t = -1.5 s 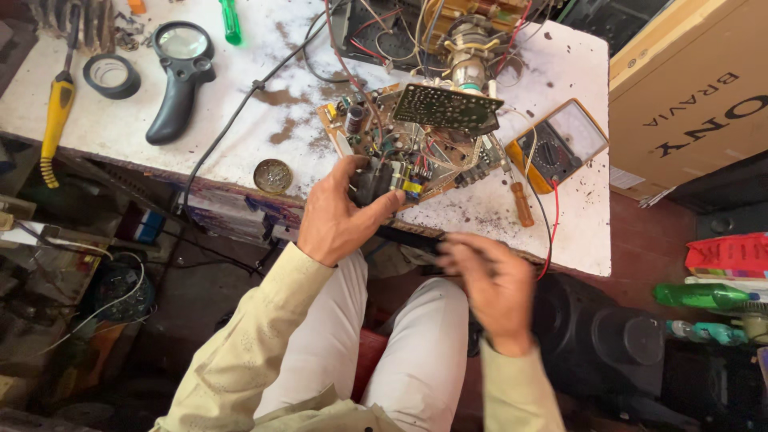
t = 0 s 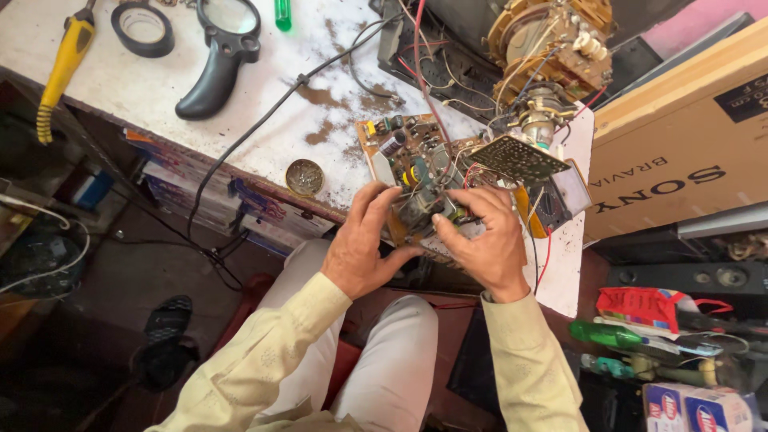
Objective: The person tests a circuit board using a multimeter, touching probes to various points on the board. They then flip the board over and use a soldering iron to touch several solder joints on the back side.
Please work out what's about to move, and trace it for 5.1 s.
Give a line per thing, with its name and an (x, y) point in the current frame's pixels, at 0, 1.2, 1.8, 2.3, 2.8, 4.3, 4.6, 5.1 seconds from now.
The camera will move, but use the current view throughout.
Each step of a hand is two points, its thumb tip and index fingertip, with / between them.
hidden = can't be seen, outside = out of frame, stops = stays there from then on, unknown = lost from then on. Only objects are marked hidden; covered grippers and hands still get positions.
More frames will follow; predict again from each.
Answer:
left hand: (414, 252)/(396, 187) (393, 251)/(400, 186) (392, 248)/(397, 183) (392, 248)/(398, 183) (395, 251)/(402, 186) (407, 242)/(404, 217) stops
right hand: (437, 219)/(451, 193) (422, 226)/(446, 191) (429, 220)/(448, 192) (426, 226)/(445, 193) (443, 225)/(473, 198) (426, 216)/(452, 190) (429, 212)/(453, 189) (423, 216)/(454, 201)

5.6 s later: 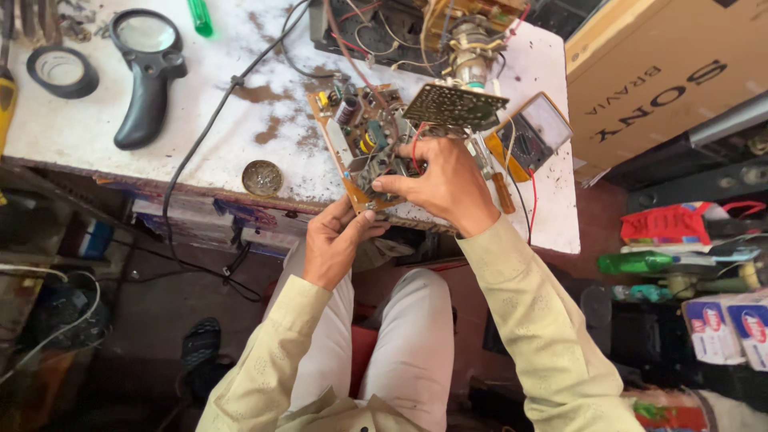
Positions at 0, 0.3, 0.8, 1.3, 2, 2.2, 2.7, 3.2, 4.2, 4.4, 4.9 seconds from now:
large TV circuit board: (390, 142) (393, 141) (387, 140) (387, 132) (381, 125) (382, 126) (393, 138) (392, 125) (381, 130) (378, 134) (391, 159)
left hand: (371, 212)/(373, 184) (367, 211)/(371, 186) (365, 214)/(367, 188) (364, 213)/(367, 189) (364, 208)/(369, 184) (363, 207)/(370, 180) (374, 208)/(366, 168) (382, 210)/(371, 166) (375, 223)/(360, 163) (373, 222)/(354, 161) (373, 240)/(353, 183)
right hand: (378, 186)/(396, 155) (378, 187)/(402, 154) (375, 189)/(395, 160) (376, 181)/(395, 150) (372, 179)/(393, 155) (375, 181)/(396, 160) (399, 193)/(406, 157) (404, 192)/(404, 155) (390, 191)/(388, 155) (387, 190)/(390, 148) (449, 194)/(495, 142)

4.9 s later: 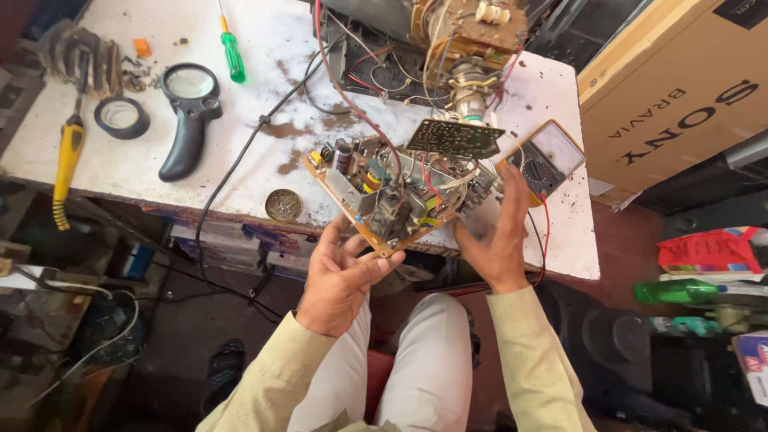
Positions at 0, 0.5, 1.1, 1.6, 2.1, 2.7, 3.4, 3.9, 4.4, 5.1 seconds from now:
large TV circuit board: (398, 186) (405, 203) (411, 208) (436, 251) (403, 215) (405, 210) (408, 217) (409, 214) (409, 211) (399, 219)
left hand: (381, 265)/(364, 210) (378, 263)/(344, 222) (340, 242)/(385, 205) (352, 267)/(379, 177) (337, 211)/(360, 155) (360, 213)/(350, 159) (363, 222)/(355, 171) (361, 222)/(348, 163) (356, 203)/(347, 164) (354, 206)/(346, 163)
right hand: (459, 219)/(501, 169) (451, 228)/(470, 194) (461, 232)/(483, 196) (488, 235)/(532, 193) (440, 171)/(467, 145) (433, 153)/(472, 132) (392, 247)/(406, 214) (385, 236)/(396, 192) (384, 237)/(384, 190) (391, 243)/(399, 197)

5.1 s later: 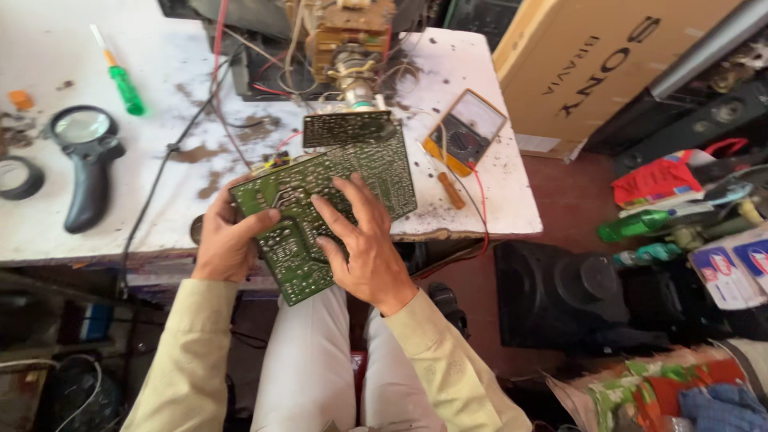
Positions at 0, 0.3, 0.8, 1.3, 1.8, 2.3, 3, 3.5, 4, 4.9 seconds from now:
large TV circuit board: (324, 214) (332, 211) (334, 202) (327, 179) (329, 177) (334, 166) (303, 178) (312, 187) (314, 183) (315, 181)
yellow soldering iron: outside outside outside outside outside outside outside (502, 245) (528, 212) (523, 172)
left hand: (277, 211)/(262, 170) (282, 211)/(269, 175) (270, 188)/(275, 172) (295, 200)/(270, 151) (292, 192)/(272, 148) (289, 186)/(273, 149) (258, 181)/(248, 135) (266, 193)/(268, 155) (275, 192)/(281, 163) (277, 187)/(282, 164)
right hand: (318, 239)/(312, 192) (314, 266)/(327, 196) (314, 248)/(317, 184) (316, 213)/(319, 153) (329, 208)/(336, 181) (209, 248)/(198, 228) outside (538, 226)/(493, 206) (489, 210)/(510, 205) (489, 177)/(512, 166)

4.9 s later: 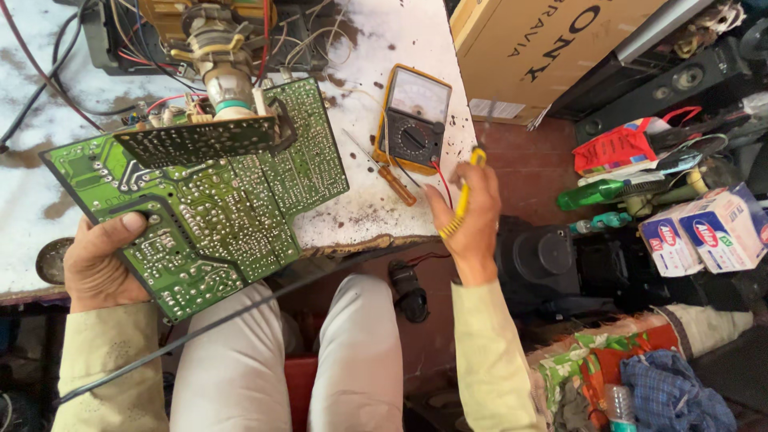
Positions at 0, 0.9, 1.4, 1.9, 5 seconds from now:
yellow soldering iron: (473, 170) (440, 176) (438, 138) (556, 246) (561, 408)
yellow analog multimeter: (414, 118) (393, 107) stops
orange-handled screwdriver: (396, 185) (396, 185) (394, 146) stops
left hand: (139, 215)/(151, 178) (138, 212)/(152, 165) (138, 211)/(155, 160) (140, 219)/(150, 170) unknown
right hand: (431, 183)/(456, 171) (394, 176)/(409, 169) (390, 139)/(402, 125) (577, 262)/(555, 236) (584, 401)/(577, 407)

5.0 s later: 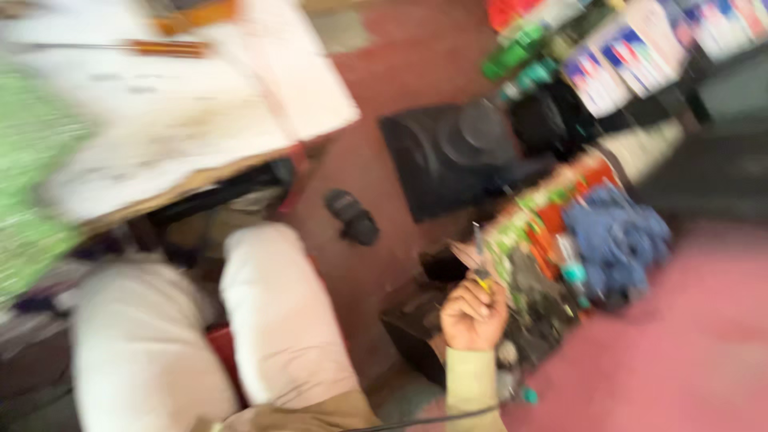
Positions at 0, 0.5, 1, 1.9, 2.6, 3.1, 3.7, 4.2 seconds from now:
yellow soldering iron: (482, 280) hidden hidden outside outside outside outside (153, 198)

